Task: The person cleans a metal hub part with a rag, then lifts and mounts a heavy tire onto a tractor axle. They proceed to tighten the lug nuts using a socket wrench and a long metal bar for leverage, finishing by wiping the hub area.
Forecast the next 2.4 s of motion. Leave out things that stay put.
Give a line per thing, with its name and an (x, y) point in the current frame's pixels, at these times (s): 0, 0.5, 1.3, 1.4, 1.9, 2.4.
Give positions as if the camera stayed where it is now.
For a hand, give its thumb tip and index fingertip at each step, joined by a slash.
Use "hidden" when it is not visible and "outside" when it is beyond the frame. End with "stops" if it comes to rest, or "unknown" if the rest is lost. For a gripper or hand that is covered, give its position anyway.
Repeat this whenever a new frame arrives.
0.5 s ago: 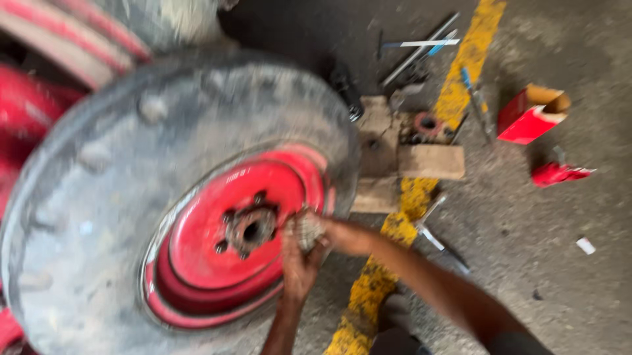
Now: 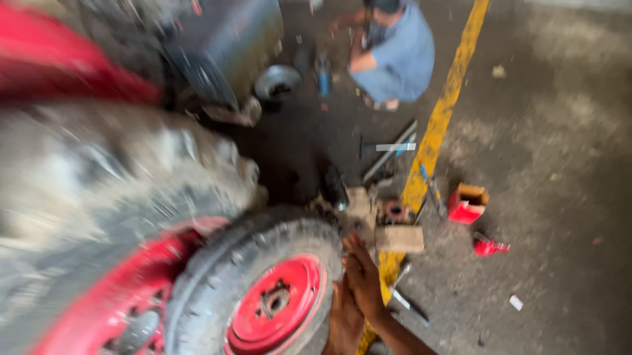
dirty beige rag: hidden hidden (491, 151) (480, 135) (394, 80) (438, 59)
left hand: (325, 283)/(344, 266) (421, 191)/(443, 168) (538, 194)/(541, 177) (491, 121)/(506, 116) (396, 59)/(392, 57) (440, 41)/(419, 38)
right hand: (346, 267)/(349, 246) (443, 194)/(435, 147) (474, 147)/(453, 129) (475, 134)/(449, 118) (449, 71)/(417, 69) (415, 23)/(387, 33)

